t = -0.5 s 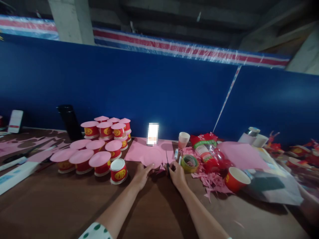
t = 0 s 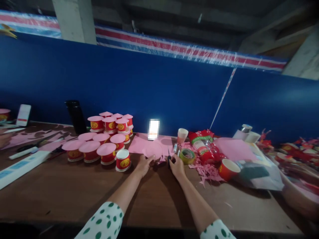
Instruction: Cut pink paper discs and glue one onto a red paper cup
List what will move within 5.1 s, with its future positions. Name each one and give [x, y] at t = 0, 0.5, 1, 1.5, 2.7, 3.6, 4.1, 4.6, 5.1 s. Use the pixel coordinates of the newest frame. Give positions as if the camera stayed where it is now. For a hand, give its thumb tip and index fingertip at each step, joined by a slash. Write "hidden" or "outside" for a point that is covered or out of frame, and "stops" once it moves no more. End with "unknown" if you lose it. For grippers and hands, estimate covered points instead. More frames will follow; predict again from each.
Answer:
right hand: [167, 157]/[171, 162] [167, 158]/[170, 161] [167, 158]/[170, 162] [169, 157]/[171, 160] [170, 158]/[171, 157] [170, 157]/[172, 152] [170, 157]/[172, 152] [164, 153]/[168, 149] [162, 156]/[164, 151]

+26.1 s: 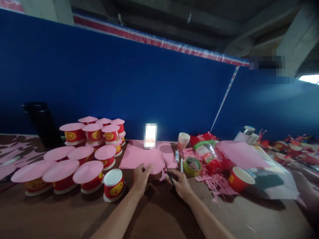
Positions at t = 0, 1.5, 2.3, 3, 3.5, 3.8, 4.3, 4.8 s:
right hand: [165, 177]/[164, 172] [165, 178]/[164, 174] [167, 173]/[167, 169] [170, 171]/[174, 177] [170, 172]/[175, 176] [170, 172]/[175, 176] [170, 171]/[175, 175] [172, 170]/[174, 173]

